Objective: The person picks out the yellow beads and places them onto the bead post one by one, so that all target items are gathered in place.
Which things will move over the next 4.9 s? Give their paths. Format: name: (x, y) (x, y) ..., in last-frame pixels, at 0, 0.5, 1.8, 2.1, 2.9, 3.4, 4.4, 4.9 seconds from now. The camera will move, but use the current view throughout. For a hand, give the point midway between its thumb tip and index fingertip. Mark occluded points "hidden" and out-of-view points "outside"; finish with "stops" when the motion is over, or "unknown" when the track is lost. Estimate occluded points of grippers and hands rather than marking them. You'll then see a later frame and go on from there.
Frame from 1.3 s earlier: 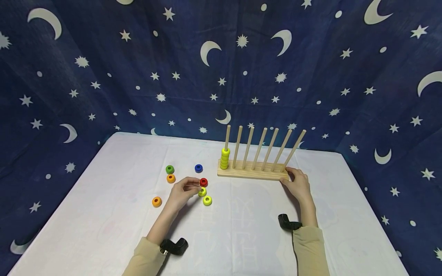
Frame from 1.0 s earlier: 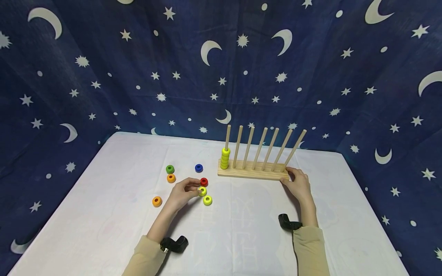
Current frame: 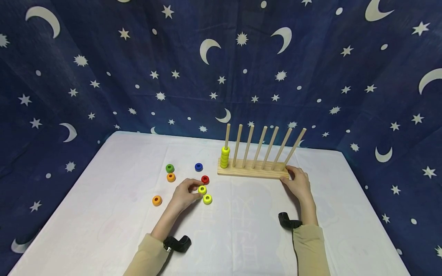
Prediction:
yellow bead: (202, 189) (202, 189) (201, 186) (200, 185) (203, 178) (205, 168) (211, 151) (213, 142)
left hand: (203, 191) (204, 192) (203, 189) (202, 188) (205, 180) (208, 170) (213, 152) (215, 143)

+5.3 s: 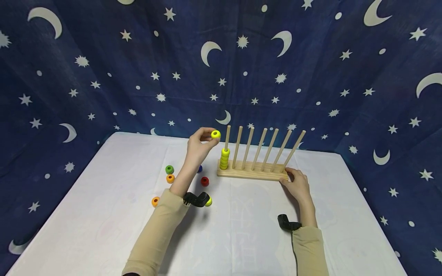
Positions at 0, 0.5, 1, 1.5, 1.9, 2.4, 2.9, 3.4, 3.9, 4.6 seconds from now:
yellow bead: (215, 134) (220, 125) (224, 122) (227, 122) (229, 123) (229, 126) (228, 128) (226, 147) stops
left hand: (218, 135) (223, 126) (227, 123) (230, 123) (231, 124) (231, 125) (231, 128) (231, 129) (226, 131) (215, 145)

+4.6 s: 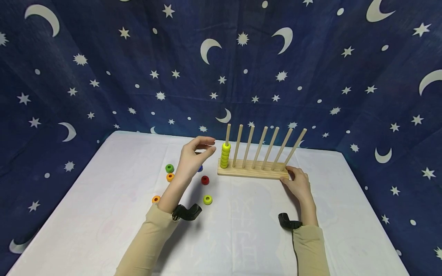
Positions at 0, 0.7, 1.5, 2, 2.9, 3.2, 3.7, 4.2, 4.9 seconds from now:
yellow bead: (208, 199) (208, 199) (208, 199) (208, 199) (207, 199) (207, 199) (207, 197) (207, 192) (207, 188)
left hand: (215, 144) (209, 169) (211, 184) (212, 197) (211, 201) (210, 201) (211, 200) (211, 196) (210, 190)

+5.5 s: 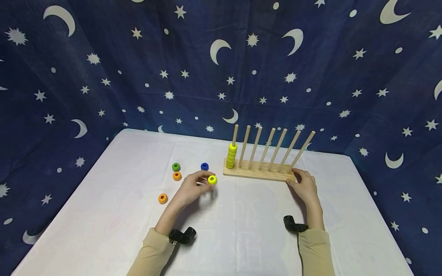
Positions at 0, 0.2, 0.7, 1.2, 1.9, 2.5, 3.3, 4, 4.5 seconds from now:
yellow bead: (212, 180) (212, 178) (212, 173) (215, 164) (221, 147) (228, 131) (235, 120) (237, 121) hidden
left hand: (215, 182) (215, 180) (215, 175) (218, 166) (224, 148) (231, 133) (238, 120) (240, 121) unknown

